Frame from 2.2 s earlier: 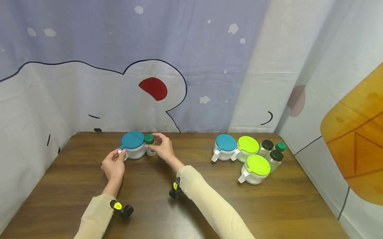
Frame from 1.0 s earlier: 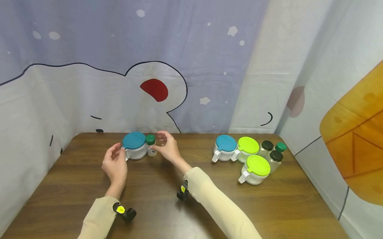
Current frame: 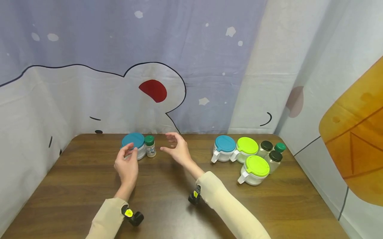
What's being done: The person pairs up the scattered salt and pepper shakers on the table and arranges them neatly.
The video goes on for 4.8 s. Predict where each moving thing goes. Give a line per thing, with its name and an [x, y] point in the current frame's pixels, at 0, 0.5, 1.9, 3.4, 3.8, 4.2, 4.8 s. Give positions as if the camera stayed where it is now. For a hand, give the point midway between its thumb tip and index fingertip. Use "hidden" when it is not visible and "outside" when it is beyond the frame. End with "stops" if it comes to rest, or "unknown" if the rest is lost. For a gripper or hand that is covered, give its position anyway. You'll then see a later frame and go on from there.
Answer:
left hand: [133, 145] [140, 146] [164, 147] [181, 149] [184, 150] [188, 150] [194, 150]
right hand: [162, 141] [166, 141] [182, 143] [200, 143] [204, 143] [209, 143] [217, 142]

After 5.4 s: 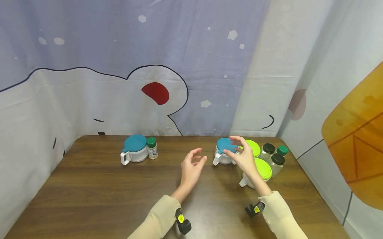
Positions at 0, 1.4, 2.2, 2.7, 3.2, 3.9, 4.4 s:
left hand: [202, 152] [213, 156] [218, 155] [221, 158] [227, 161] [233, 164] [237, 166]
right hand: [225, 144] [238, 141] [249, 141] [257, 143] [262, 145] [270, 146] [274, 149]

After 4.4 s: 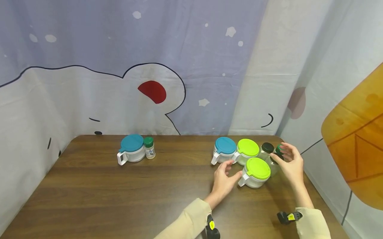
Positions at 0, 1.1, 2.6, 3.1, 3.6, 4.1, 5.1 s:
left hand: [235, 165] [242, 169] [245, 174] [242, 173] stops
right hand: [273, 148] [276, 154] [271, 158] [271, 158] [272, 159] [271, 160] [270, 162]

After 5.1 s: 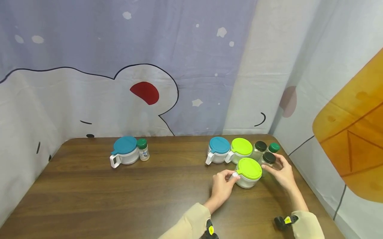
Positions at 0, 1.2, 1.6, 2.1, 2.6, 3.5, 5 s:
square glass shaker with black cap: [267, 163] [266, 165] [265, 165] [260, 166] [254, 167] [244, 167] [226, 165]
left hand: [235, 174] [233, 174] [229, 174] [224, 172] [217, 172] [202, 170] [184, 168]
right hand: [263, 160] [263, 161] [261, 161] [257, 161] [252, 162] [242, 162] [224, 160]

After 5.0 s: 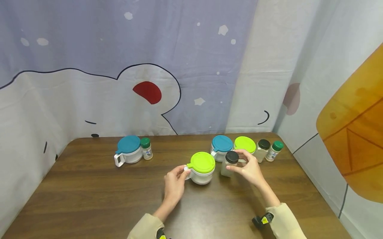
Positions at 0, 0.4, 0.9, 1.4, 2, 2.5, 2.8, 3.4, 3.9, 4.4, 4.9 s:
square glass shaker with black cap: [229, 163] [224, 163] [218, 163] [213, 163] [208, 163] [203, 164] [198, 164] [192, 164] [187, 164] [182, 164] [176, 164]
left hand: [187, 167] [183, 167] [177, 167] [171, 167] [163, 167] [157, 168] unknown
right hand: [227, 159] [222, 159] [216, 158] [211, 159] [206, 159] [200, 159] [196, 161] [189, 161] [184, 160] [179, 160] [173, 161]

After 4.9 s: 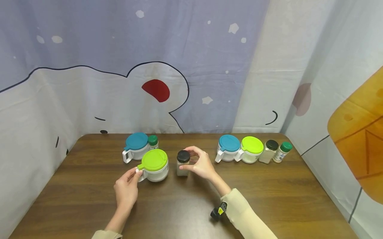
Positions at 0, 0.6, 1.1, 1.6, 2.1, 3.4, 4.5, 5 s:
square glass shaker with black cap: [183, 163] [177, 162] [173, 161] [168, 162] [162, 161] [155, 163] stops
left hand: [138, 168] [133, 168] [128, 168] [122, 168] [118, 168] stops
right hand: [180, 159] [174, 158] [169, 157] [165, 157] [159, 157] [153, 159] stops

